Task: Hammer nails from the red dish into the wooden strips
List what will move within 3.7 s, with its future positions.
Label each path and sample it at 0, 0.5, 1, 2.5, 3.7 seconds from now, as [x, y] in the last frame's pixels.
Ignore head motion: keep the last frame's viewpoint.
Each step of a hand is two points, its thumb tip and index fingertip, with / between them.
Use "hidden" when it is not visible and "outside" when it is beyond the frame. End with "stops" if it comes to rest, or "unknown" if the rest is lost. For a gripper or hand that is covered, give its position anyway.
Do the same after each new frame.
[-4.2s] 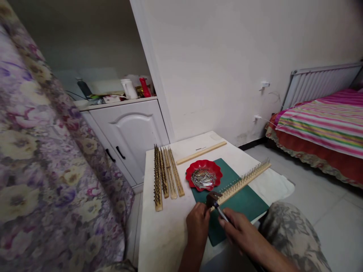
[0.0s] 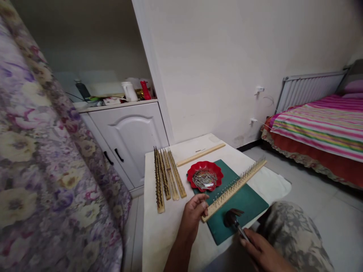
claw hammer: [237, 226] [238, 227] [239, 227] [237, 226] [232, 213]
small steel nail: [205, 200] [200, 204] [204, 201] [212, 204] [211, 205]
left hand: [207, 203]/[207, 199] [205, 207]/[203, 205] [206, 203]/[207, 199] [212, 204]/[213, 206] [212, 206]/[214, 208]
right hand: [239, 238]/[236, 241] [240, 240]/[239, 246] [241, 239]/[240, 247] [240, 239]/[243, 248] [232, 224]/[236, 235]

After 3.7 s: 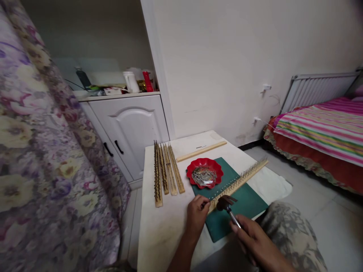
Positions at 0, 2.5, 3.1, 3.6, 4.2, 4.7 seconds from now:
claw hammer: [230, 212] hidden [236, 224] stops
small steel nail: hidden hidden [204, 189] [208, 201] [211, 202] [211, 203]
left hand: [209, 203]/[211, 205] [209, 180]/[214, 179] [207, 195]/[206, 188] [209, 204]/[208, 204] [211, 203]/[211, 204] [211, 204]/[212, 208]

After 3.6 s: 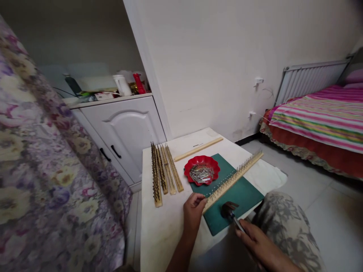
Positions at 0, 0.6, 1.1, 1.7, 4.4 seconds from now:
claw hammer: [234, 218] [234, 218] [234, 218] [219, 202] hidden
left hand: [206, 200]/[205, 201] [209, 199]/[209, 201] [208, 200]/[210, 204] [207, 202]/[210, 204] [197, 178]/[199, 180]
right hand: [235, 230]/[234, 236] [235, 228]/[237, 238] [234, 229]/[237, 237] [221, 213]/[227, 222] unknown

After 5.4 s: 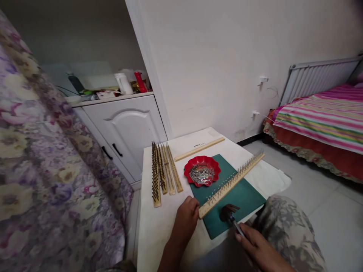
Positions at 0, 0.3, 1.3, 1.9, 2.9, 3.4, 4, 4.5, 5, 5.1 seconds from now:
claw hammer: [234, 221] [234, 221] [227, 213] [215, 205] hidden hidden [233, 221] stops
small steel nail: [199, 206] [201, 207] [207, 203] [206, 204] hidden hidden hidden hidden hidden hidden
small steel nail: hidden hidden hidden hidden hidden hidden [192, 194] [201, 213] [203, 211] [204, 209]
left hand: [196, 208]/[199, 211] [198, 207]/[201, 211] [207, 204]/[206, 209] [206, 205]/[206, 209] [201, 179]/[203, 179] [202, 177]/[203, 178] [193, 194]/[193, 199] [200, 214]/[202, 219] [201, 213]/[204, 217] [202, 212]/[205, 216]
right hand: [234, 233]/[235, 242] [235, 234]/[234, 240] [227, 226]/[230, 238] [216, 218]/[220, 227] unknown

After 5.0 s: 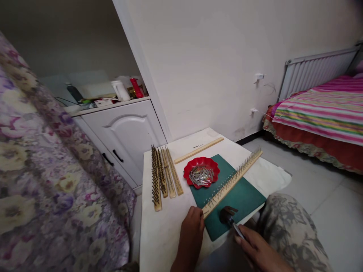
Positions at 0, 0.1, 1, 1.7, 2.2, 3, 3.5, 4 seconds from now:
claw hammer: [233, 223] [233, 223] [232, 222] [221, 211] [223, 212] hidden hidden hidden
small steel nail: [202, 213] [203, 211] [208, 208] [208, 207] [208, 208] hidden hidden hidden
left hand: [200, 216]/[204, 220] [201, 214]/[205, 218] [209, 210]/[211, 213] [206, 209]/[210, 216] [207, 210]/[210, 214] [195, 186]/[198, 187] [198, 176]/[199, 177] [191, 184]/[193, 185]
right hand: [234, 235]/[234, 243] [234, 236]/[233, 243] [234, 237]/[230, 239] [223, 224]/[226, 234] [224, 225]/[227, 236] unknown

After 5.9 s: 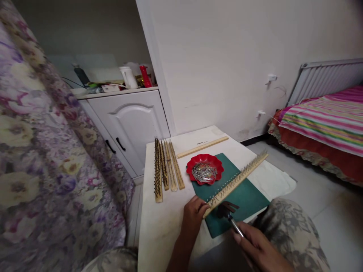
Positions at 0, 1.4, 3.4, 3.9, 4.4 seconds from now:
claw hammer: [230, 218] [240, 221] hidden hidden [241, 221]
left hand: [208, 206]/[208, 210] [206, 211]/[206, 208] [205, 172]/[206, 173] [203, 170]/[204, 169] [190, 201]/[192, 203]
right hand: [233, 233]/[234, 243] [241, 235]/[243, 245] unknown

